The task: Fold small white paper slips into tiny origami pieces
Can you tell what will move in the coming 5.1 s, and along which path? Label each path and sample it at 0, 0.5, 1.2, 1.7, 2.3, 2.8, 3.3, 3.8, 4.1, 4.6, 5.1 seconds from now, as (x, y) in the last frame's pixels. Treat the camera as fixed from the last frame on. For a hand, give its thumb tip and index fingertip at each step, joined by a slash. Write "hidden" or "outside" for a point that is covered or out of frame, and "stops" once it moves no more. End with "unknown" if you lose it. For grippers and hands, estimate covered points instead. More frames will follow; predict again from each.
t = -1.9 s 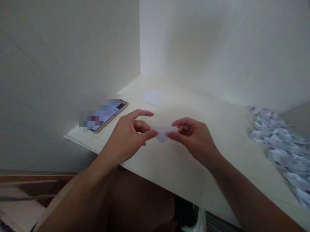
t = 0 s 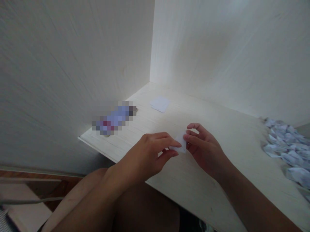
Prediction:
folded white paper slip: (180, 144) (180, 145) (177, 146) (182, 147) (180, 145) (184, 144) (182, 142) (178, 136) (178, 135) (180, 135) (178, 137)
left hand: (177, 151)/(184, 150) (177, 155)/(183, 153) (178, 139)/(172, 137) (178, 138)/(177, 138) (181, 139)/(176, 137) (182, 140)/(180, 145) (175, 140)/(174, 148) (173, 134)/(170, 142) (172, 134)/(170, 142) (171, 134)/(169, 141) (170, 136)/(170, 141)
right hand: (183, 135)/(188, 129) (182, 137)/(187, 131) (178, 142)/(176, 140) (178, 139)/(179, 142) (179, 139)/(180, 140) (180, 138)/(182, 139) (179, 138)/(180, 140) (183, 133)/(186, 131) (185, 131)/(189, 132) (190, 128)/(189, 132) (183, 134)/(187, 129)

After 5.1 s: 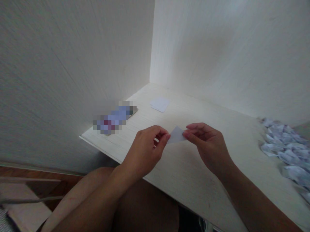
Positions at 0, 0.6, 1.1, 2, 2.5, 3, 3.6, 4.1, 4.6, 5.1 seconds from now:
left hand: (169, 134)/(170, 140) (169, 134)/(169, 134) (167, 136)/(167, 137) (174, 141)/(175, 137) (172, 138)/(173, 135) (171, 134)/(170, 134) (173, 134)/(170, 134) (175, 131)/(167, 130) (176, 129)/(167, 128) (177, 133)/(170, 128)
right hand: (182, 132)/(186, 128) (181, 135)/(185, 131) (182, 134)/(187, 130) (186, 131)/(186, 132) (185, 142)/(186, 133) (184, 135)/(183, 138) (183, 134)/(186, 138) (183, 130)/(187, 136) (183, 132)/(187, 132) (177, 137)/(183, 132)

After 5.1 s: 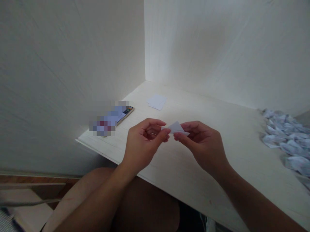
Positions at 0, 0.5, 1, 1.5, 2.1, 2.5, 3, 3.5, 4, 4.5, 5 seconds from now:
folded white paper slip: (176, 128) (179, 131) (176, 130) (173, 126) (170, 127) (171, 127) (173, 127) (174, 132) (176, 147) (175, 153) (173, 151)
left hand: (173, 130)/(165, 125) (174, 133)/(170, 129) (173, 130)/(165, 126) (168, 126)/(161, 122) (178, 130)/(163, 120) (167, 125)/(158, 121) (167, 121)/(164, 128) (165, 127)/(164, 132) (171, 149)/(169, 148) (169, 152)/(170, 152) (167, 154)/(166, 152)
right hand: (173, 134)/(179, 129) (171, 136)/(176, 130) (173, 135)/(178, 127) (176, 131)/(182, 125) (174, 132)/(179, 128) (175, 132)/(180, 127) (176, 129)/(179, 128) (180, 132)/(180, 132) (184, 144)/(181, 142) (182, 153)/(178, 150) (177, 147)/(174, 148)

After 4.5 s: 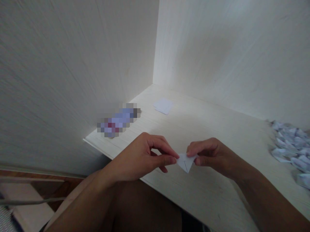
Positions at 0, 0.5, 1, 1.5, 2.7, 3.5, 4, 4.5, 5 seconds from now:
folded white paper slip: (186, 162) (183, 159) (181, 157) (181, 154) (179, 153) (181, 155) (182, 151) stops
left hand: (180, 161)/(181, 161) (177, 163)/(175, 160) (175, 158)/(175, 157) (176, 152)/(177, 152) (174, 147)/(177, 148) (179, 149)/(179, 149) (183, 139)/(185, 142) (184, 140)/(185, 141) (178, 136)/(183, 142)
right hand: (192, 162)/(188, 158) (188, 156)/(184, 156) (186, 155)/(187, 152) (185, 151)/(188, 147) (185, 151)/(183, 149) (186, 155)/(182, 152) (186, 151)/(185, 147) (187, 155)/(184, 151) (190, 155)/(184, 152)

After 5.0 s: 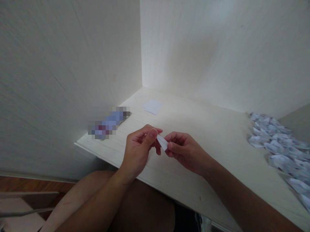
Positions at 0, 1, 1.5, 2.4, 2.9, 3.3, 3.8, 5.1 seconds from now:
folded white paper slip: (163, 142) (168, 139) (170, 139) (174, 164) (175, 178) (168, 147) (164, 135) (165, 140)
left hand: (156, 129)/(163, 135) (162, 131)/(166, 131) (165, 134)/(166, 128) (171, 167)/(175, 152) (173, 180)/(182, 170) (169, 149)/(171, 140) (166, 137)/(161, 130) (159, 136)/(165, 137)
right hand: (167, 145)/(165, 144) (176, 140)/(171, 139) (177, 137)/(174, 144) (179, 159)/(174, 152) (175, 166)/(169, 156) (170, 141)/(167, 142) (161, 143)/(161, 137) (158, 145)/(158, 135)

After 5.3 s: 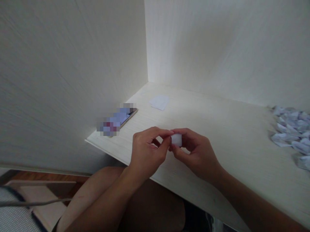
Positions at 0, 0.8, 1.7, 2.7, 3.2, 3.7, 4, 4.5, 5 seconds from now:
folded white paper slip: (176, 140) (176, 138) (173, 137) (175, 140) (173, 135) (173, 136) (173, 135) (172, 133) (176, 133)
left hand: (169, 137)/(176, 135) (172, 133)/(174, 132) (178, 136)/(177, 133) (176, 137)/(173, 143) (175, 133)/(171, 136) (178, 134)/(170, 143) (179, 134)/(172, 142) (179, 139)/(172, 130) (176, 143)/(179, 130)
right hand: (170, 145)/(168, 135) (170, 143)/(168, 129) (167, 140)/(172, 140) (168, 142)/(170, 146) (172, 136)/(175, 140) (173, 137)/(176, 143) (172, 135)/(174, 141) (175, 133)/(177, 141) (178, 132)/(180, 137)

